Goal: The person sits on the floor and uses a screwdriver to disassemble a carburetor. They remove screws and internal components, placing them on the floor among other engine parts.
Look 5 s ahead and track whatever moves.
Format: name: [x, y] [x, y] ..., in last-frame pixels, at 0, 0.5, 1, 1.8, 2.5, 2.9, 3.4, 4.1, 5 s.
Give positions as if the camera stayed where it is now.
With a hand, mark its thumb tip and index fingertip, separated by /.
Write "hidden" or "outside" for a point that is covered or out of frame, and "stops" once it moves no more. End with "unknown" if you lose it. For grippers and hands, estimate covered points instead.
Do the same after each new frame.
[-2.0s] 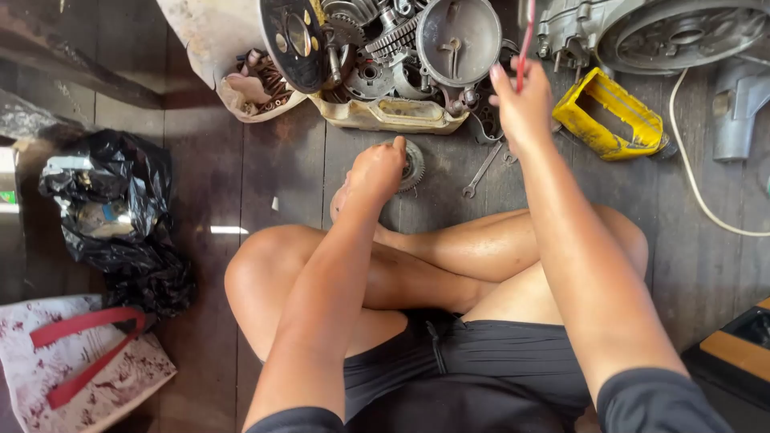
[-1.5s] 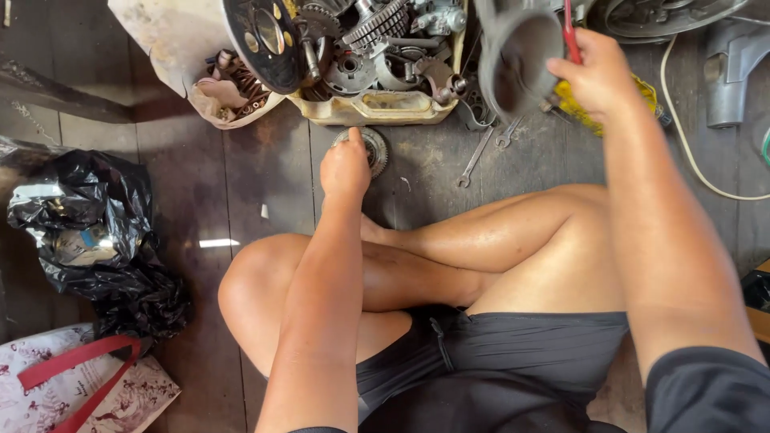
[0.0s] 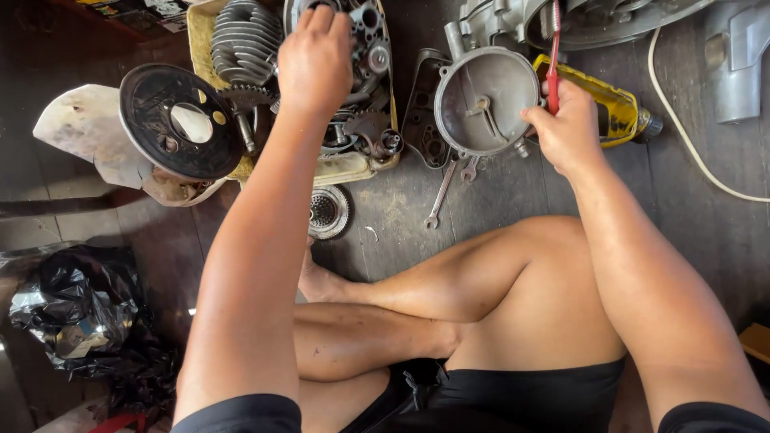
red toothbrush: [553, 58] [470, 98] [356, 87] hidden outside [298, 333] [324, 290] [241, 413] outside
round metal housing cover: [486, 101] [410, 63] [367, 51] [283, 163] stops
grey carburetor body: [365, 26] [238, 189] [228, 288] [319, 388] [355, 308] [357, 281] [361, 270] [273, 358] [273, 358]
carburetor top with yellow float: [377, 55] [295, 191] [310, 250] [370, 267] [341, 241] [332, 239] [326, 249] [347, 240] [384, 292]
small round metal cap: [379, 58] [296, 193] [300, 254] [355, 280] hidden hidden [299, 260] [315, 264] hidden
left hand: [343, 38]/[338, 31] [257, 204]/[233, 201] [272, 260]/[257, 258] [317, 305]/[317, 271] [317, 259]/[324, 258] [296, 256]/[314, 257] [296, 270]/[299, 260] [325, 274]/[318, 253] [360, 347]/[354, 304]
right hand: [529, 113]/[533, 94] [452, 87]/[466, 87] [405, 80]/[423, 69] [377, 309]/[404, 239] [402, 267]/[414, 215] [397, 255]/[397, 221] [404, 245]/[404, 215] [390, 257]/[379, 233] [395, 324]/[405, 299]

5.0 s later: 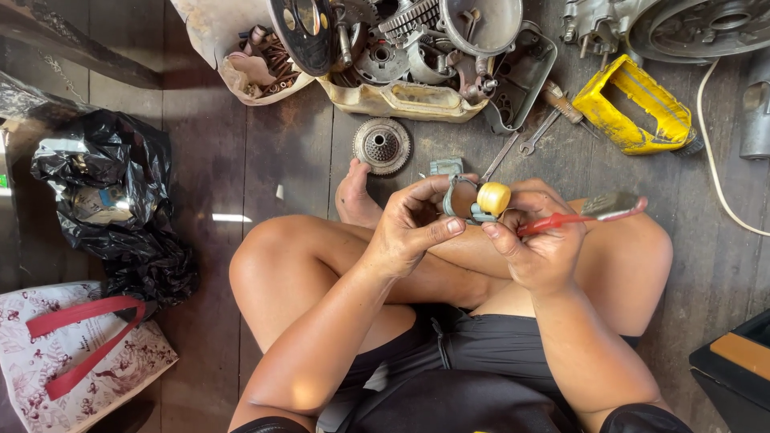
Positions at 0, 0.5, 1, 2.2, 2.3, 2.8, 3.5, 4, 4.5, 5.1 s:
red toothbrush: [575, 219] [566, 239] [538, 174] [513, 172] [493, 157] [480, 161] [475, 170] stops
carburetor top with yellow float: [472, 200] [464, 210] [463, 195] [427, 195] [398, 172] [417, 189] [416, 178] [417, 177] [437, 213] [441, 243]
wooden-handled screwdriver: [564, 106] [564, 106] [564, 106] [564, 106] [564, 106] [564, 106] [566, 121] [567, 131] [580, 254] [518, 278]
small round metal cap: hidden hidden hidden [441, 188] [411, 167] [432, 183] [431, 173] [429, 170] [451, 210] [458, 242]
left hand: [466, 226]/[464, 190] [463, 233]/[471, 187] [441, 195]/[457, 179] [444, 203]/[436, 169] [417, 174]/[397, 147] [417, 189]/[420, 159] [412, 181]/[416, 154] [407, 166]/[410, 156] [458, 238]/[460, 196] [455, 267]/[462, 224]
right hand: [487, 223]/[501, 203] [480, 233]/[496, 210] [498, 198]/[494, 191] [448, 212]/[449, 199] [453, 196]/[452, 182] [496, 181]/[501, 175] [558, 112]/[564, 100] [578, 129]/[610, 124] [622, 275]/[610, 226] [588, 290]/[576, 249]

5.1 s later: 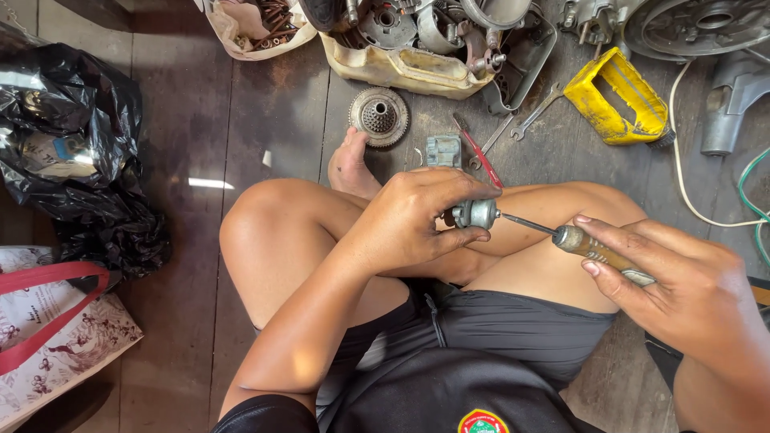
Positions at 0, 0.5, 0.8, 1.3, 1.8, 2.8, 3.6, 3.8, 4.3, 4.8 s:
carburetor top with yellow float: [466, 214] [465, 218] [465, 216] [467, 212] [465, 227] [449, 163] [458, 182] stops
wooden-handled screwdriver: [584, 244] [578, 248] [578, 249] [577, 248] [565, 250] [491, 141] [515, 160] stops
small round metal cap: [484, 214] [480, 218] [483, 215] [484, 211] [481, 226] [463, 164] [471, 184] stops
small screw: [498, 214] [494, 218] [496, 215] [498, 209] [495, 227] hidden [483, 185] stops
left hand: [477, 239]/[492, 194] [474, 237]/[492, 198] [476, 238]/[490, 199] [487, 234]/[489, 196] [476, 246]/[491, 208] [466, 190]/[457, 151] [470, 206]/[469, 178] [467, 201]/[467, 175] stops
right hand: [597, 266]/[592, 226] [592, 280]/[574, 229] [590, 281]/[574, 231] [587, 280]/[580, 236] [586, 279]/[565, 232] [500, 144]/[496, 135] [483, 190]/[482, 173] [482, 183]/[482, 181] [476, 185]/[479, 166] [482, 183]/[482, 177]

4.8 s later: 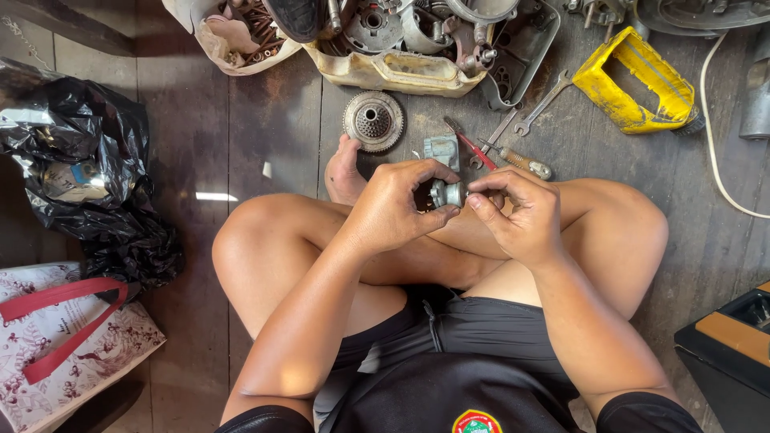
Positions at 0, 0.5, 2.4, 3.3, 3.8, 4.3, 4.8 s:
carburetor top with yellow float: [439, 194] [441, 193] [450, 196] [436, 191] [425, 175] [446, 185] [430, 188]
small round metal cap: [455, 194] [456, 193] [463, 198] [450, 192] [437, 176] [460, 185] [446, 186]
left hand: [452, 214]/[452, 184] [452, 214]/[454, 184] [460, 213]/[457, 184] [451, 206]/[446, 177] [438, 189]/[431, 163] [457, 202]/[448, 172] [443, 203]/[445, 176]

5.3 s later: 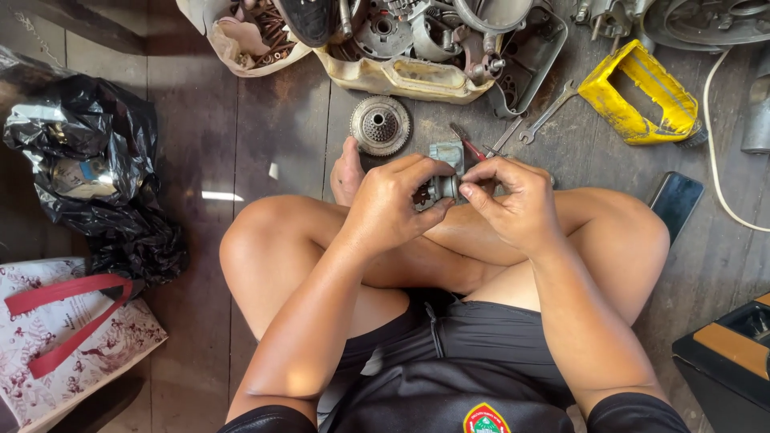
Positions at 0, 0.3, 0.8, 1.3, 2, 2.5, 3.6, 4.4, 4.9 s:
carburetor top with yellow float: [437, 188] [440, 188] [440, 186] [441, 186] [440, 188] [440, 189] [442, 190] [438, 190] [410, 152]
small round metal cap: [450, 186] [457, 186] [457, 184] [457, 185] [456, 188] [457, 189] [459, 188] [461, 188] [443, 168]
small screw: [462, 185] [468, 186] [469, 185] [469, 185] [467, 187] [469, 190] [470, 187] [471, 187] [477, 140]
black rubber ring: hidden hidden hidden hidden hidden hidden hidden [461, 187] [440, 179]
left hand: [446, 206]/[452, 178] [448, 203]/[453, 176] [450, 204]/[454, 176] [451, 206]/[454, 176] [450, 206]/[454, 178] [450, 207]/[454, 179] [461, 206]/[460, 178] [455, 205]/[459, 177] [419, 168]/[415, 151]
right hand: [467, 187]/[468, 182] [464, 193]/[468, 179] [472, 188]/[472, 181] [472, 187]/[471, 179] [471, 189]/[471, 182] [469, 192]/[467, 178] [477, 187]/[474, 182] [475, 186]/[474, 182] [484, 150]/[483, 141]

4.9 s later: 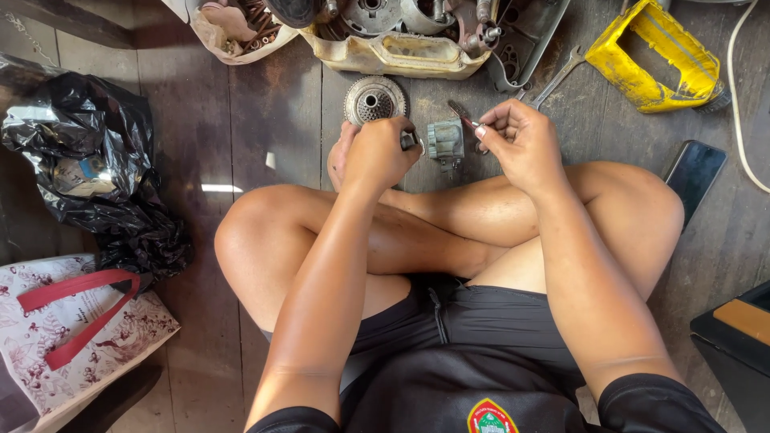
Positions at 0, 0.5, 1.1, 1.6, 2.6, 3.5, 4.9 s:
carburetor top with yellow float: [407, 140] [381, 112] [421, 163] [428, 166] [441, 179] [369, 117] [410, 143]
small round metal cap: [435, 155] [416, 136] [416, 136] [416, 136] [416, 136] [416, 136] hidden
small screw: [475, 124] [437, 158] hidden hidden hidden hidden hidden
black rubber ring: [425, 169] [403, 162] [403, 162] [403, 162] [403, 162] [403, 162] hidden
small brown filter disc: hidden hidden [437, 164] [449, 166] [477, 191] [492, 143] hidden
left hand: [416, 155]/[412, 138] [401, 116]/[388, 103] [443, 187]/[443, 145] [450, 185]/[444, 149] [458, 189]/[459, 164] [379, 133]/[370, 97] [431, 165]/[418, 127]
right hand: [483, 133]/[482, 125] [438, 167]/[436, 158] [469, 155]/[467, 140] [479, 166]/[491, 133] [467, 198]/[489, 199] [487, 151]/[490, 140] [518, 144]/[529, 127]

